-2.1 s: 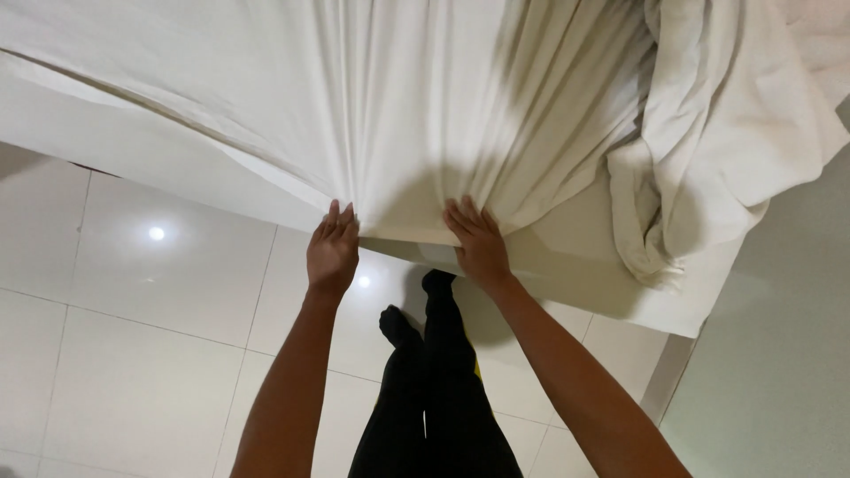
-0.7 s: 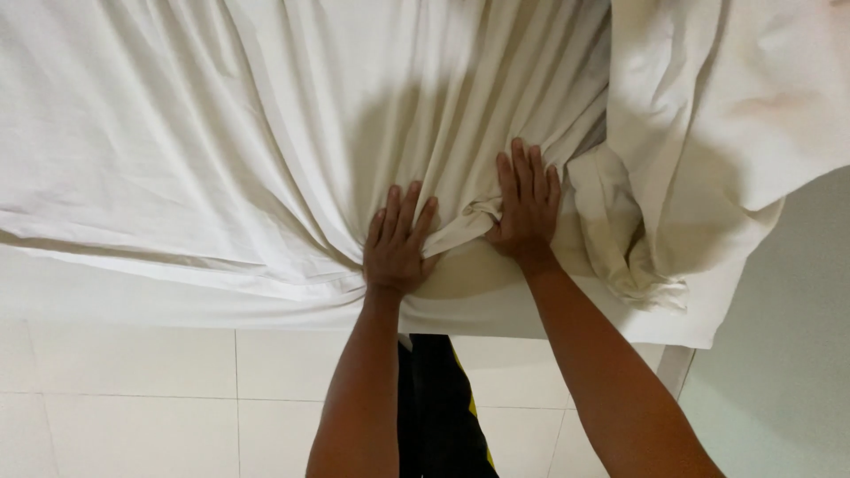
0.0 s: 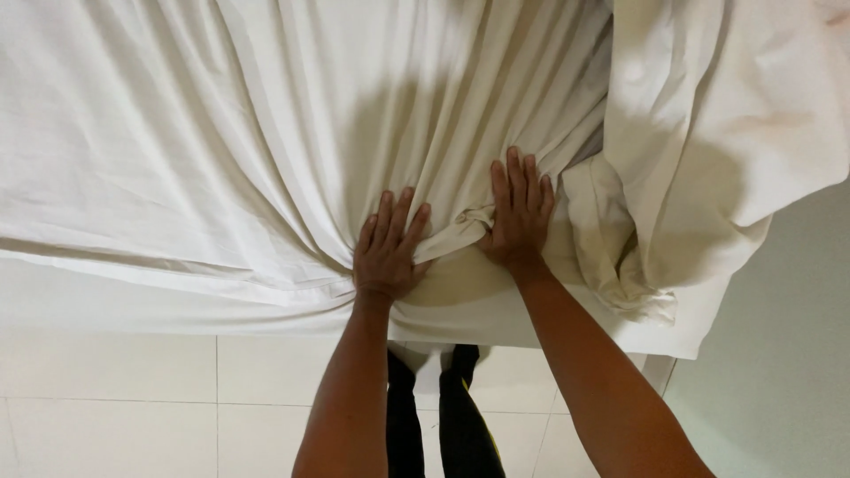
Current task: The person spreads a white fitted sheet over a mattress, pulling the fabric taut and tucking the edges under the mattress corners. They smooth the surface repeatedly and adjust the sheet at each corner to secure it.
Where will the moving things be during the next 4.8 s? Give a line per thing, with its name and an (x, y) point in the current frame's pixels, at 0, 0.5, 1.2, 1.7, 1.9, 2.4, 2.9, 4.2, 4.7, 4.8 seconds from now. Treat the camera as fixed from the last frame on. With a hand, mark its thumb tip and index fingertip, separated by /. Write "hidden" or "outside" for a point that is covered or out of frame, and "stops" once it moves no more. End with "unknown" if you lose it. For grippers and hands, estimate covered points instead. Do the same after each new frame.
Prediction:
white bed sheet: (319, 133) (322, 153) (324, 145) (309, 152) (287, 161) (287, 161) (287, 161) (325, 126) (319, 130) (313, 139)
bunched off-white blanket: (704, 139) (704, 139) (704, 139) (704, 139) (704, 139) (608, 119) (653, 57) outside outside outside
left hand: (429, 261)/(424, 203) (412, 253)/(421, 201) (365, 289)/(375, 270) (375, 322)/(352, 277) (414, 312)/(382, 267) (454, 238)/(432, 189) (467, 227)/(451, 181) (475, 203)/(456, 162) (551, 168)/(546, 135) (540, 171)/(545, 149)
right hand: (465, 213)/(498, 163) (490, 218)/(490, 161) (478, 277)/(459, 248) (440, 327)/(430, 276) (454, 279)/(493, 228) (507, 182)/(520, 116) (514, 179)/(538, 105) (809, 70)/outside (631, 133)/(661, 43) (640, 117)/(671, 33)

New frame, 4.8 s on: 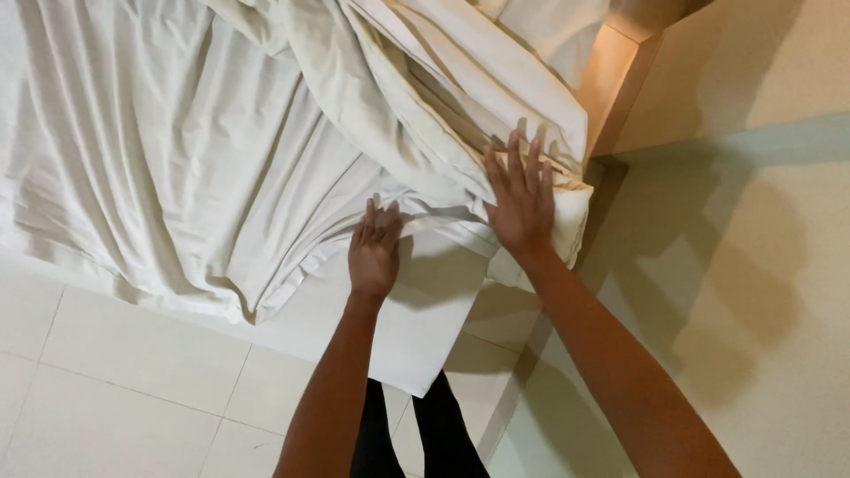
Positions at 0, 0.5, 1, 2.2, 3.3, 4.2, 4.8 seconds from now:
white bed sheet: (199, 173) (208, 201) (178, 262) (95, 320) hidden hidden hidden
bunched off-white blanket: (432, 106) (397, 161) hidden hidden hidden hidden hidden
left hand: (393, 234)/(398, 216) (385, 323)/(394, 309) (379, 350)/(384, 337) (253, 336)/(263, 314) (290, 370)/(282, 337) outside outside
right hand: (477, 203)/(488, 145) (436, 245)/(441, 199) (405, 337)/(385, 310) (337, 329)/(315, 301) (394, 390)/(394, 357) outside/(604, 448) outside/(419, 471)

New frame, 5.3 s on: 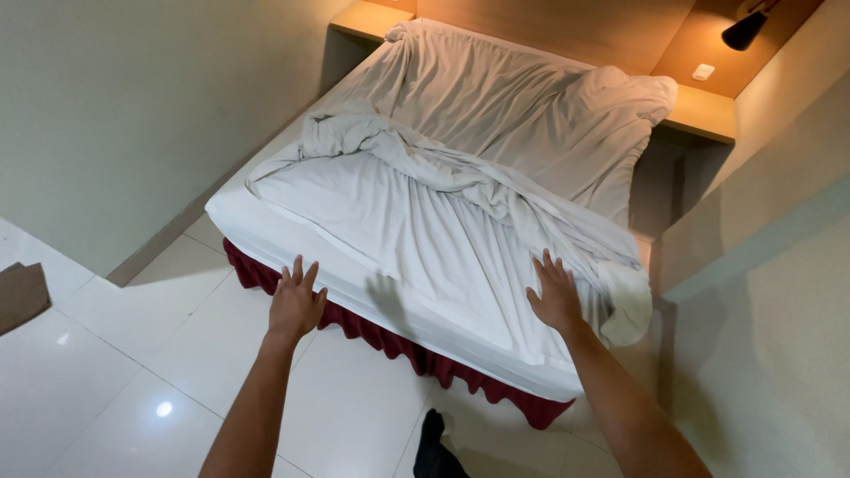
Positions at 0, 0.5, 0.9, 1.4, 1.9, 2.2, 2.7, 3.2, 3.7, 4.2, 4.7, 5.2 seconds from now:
bunched off-white blanket: (471, 182) (471, 182) (471, 182) (471, 182) (471, 182) (471, 182) (471, 182) (471, 182) (471, 182) (395, 180) (370, 187) (350, 178)
left hand: (325, 290)/(313, 261) (309, 256)/(294, 231) (314, 246)/(299, 223) (293, 247)/(280, 224) (272, 221)/(269, 198) (260, 227)/(261, 204) (268, 229)/(265, 210) (271, 222)/(273, 206) (262, 207)/(273, 185) (268, 184)/(279, 172) (244, 166)/(251, 157) (261, 165)/(268, 162)
right hand: (528, 290)/(535, 257) (494, 240)/(496, 210) (488, 224)/(487, 196) (472, 218)/(471, 190) (415, 221)/(419, 192) (390, 227)/(397, 200) (381, 228)/(386, 203) (324, 219)/(336, 197) (268, 203)/(287, 191) (288, 153)/(297, 137) (279, 222)/(293, 221) (279, 175)/(286, 170)

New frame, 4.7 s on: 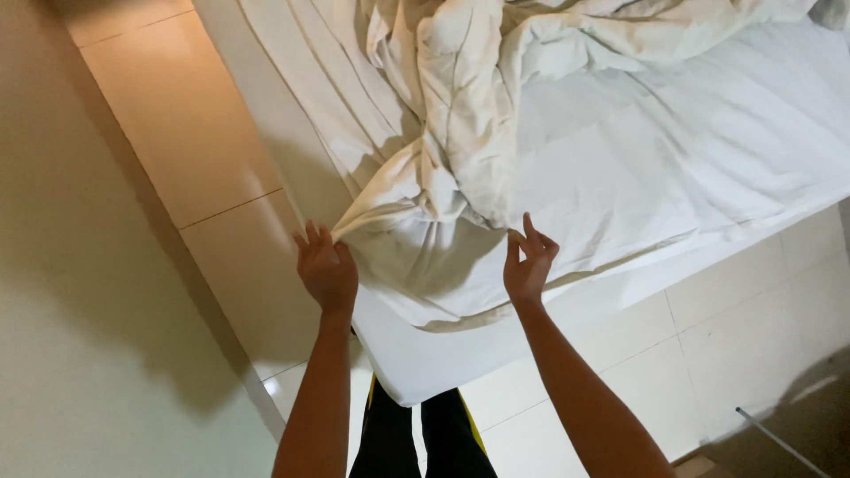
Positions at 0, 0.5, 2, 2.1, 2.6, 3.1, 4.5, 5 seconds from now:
bunched off-white blanket: (478, 86) (431, 104) (483, 130) (478, 130) (455, 129) (450, 129) (479, 142) (499, 138)
left hand: (339, 243)/(324, 225) (373, 215)/(364, 202) (397, 217)/(394, 197) (415, 226)/(401, 195) (494, 301)/(473, 260) (492, 318)/(499, 282) (460, 282)/(469, 255) (474, 282)/(493, 265)
right hand: (510, 236)/(523, 217) (447, 197)/(463, 179) (524, 252)/(532, 258) (517, 259)/(525, 271) (523, 261)/(520, 270) (531, 291)/(507, 262) (500, 325)/(495, 289) (494, 307)/(509, 266)

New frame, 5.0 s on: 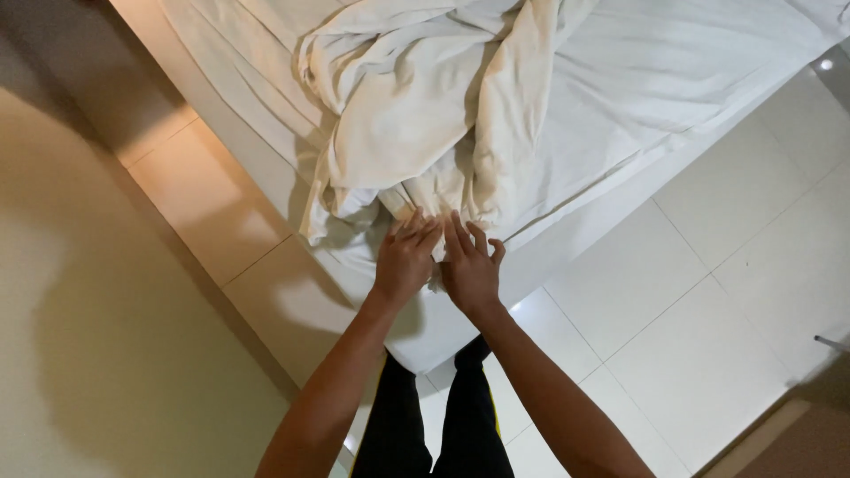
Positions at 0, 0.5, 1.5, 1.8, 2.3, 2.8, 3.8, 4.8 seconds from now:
bunched off-white blanket: (438, 106) (430, 105) (425, 106) (442, 104) (451, 111) (437, 114) (443, 129) (432, 150)
left hand: (423, 246)/(437, 226) (352, 197)/(330, 164) (334, 217)/(323, 196) (341, 198)/(290, 173) (319, 209)/(316, 190) (386, 315)/(385, 295) (336, 292)/(327, 265) (346, 307)/(340, 281)
right hand: (446, 265)/(448, 222) (448, 267)/(430, 220) (401, 278)/(386, 241) (409, 282)/(391, 242) (423, 291)/(402, 253) (426, 287)/(414, 255) (394, 280)/(386, 250) (467, 263)/(473, 243)

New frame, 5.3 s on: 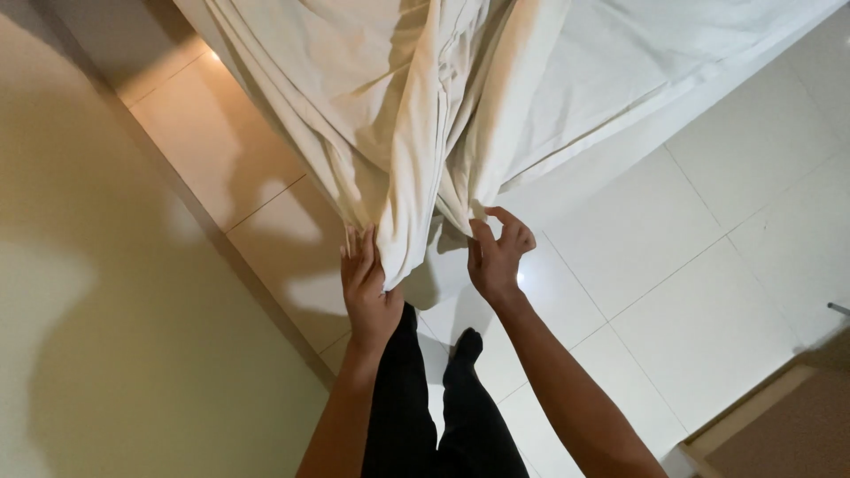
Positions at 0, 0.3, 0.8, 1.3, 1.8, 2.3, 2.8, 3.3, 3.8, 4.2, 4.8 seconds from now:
bunched off-white blanket: (458, 106) (474, 104) (494, 104) (490, 113) (465, 125) (450, 140) (420, 153) (401, 149) (408, 157) (414, 156) (424, 136)
left hand: (394, 266)/(387, 236) (408, 258)/(403, 229) (417, 277)/(420, 270) (449, 278)/(404, 238) (358, 250)/(352, 219) (365, 258)/(297, 224) (298, 273)/(294, 253) (302, 285)/(288, 263) (344, 265)/(330, 223) (320, 249)/(321, 229) (318, 253)/(325, 235)
right hand: (477, 236)/(471, 222) (453, 247)/(448, 232) (455, 238)/(456, 193) (470, 248)/(438, 222) (445, 269)/(456, 234) (403, 257)/(423, 218) (374, 265)/(369, 241) (379, 293)/(379, 268) (388, 293)/(404, 254) (374, 291)/(374, 268) (364, 271)/(372, 241)

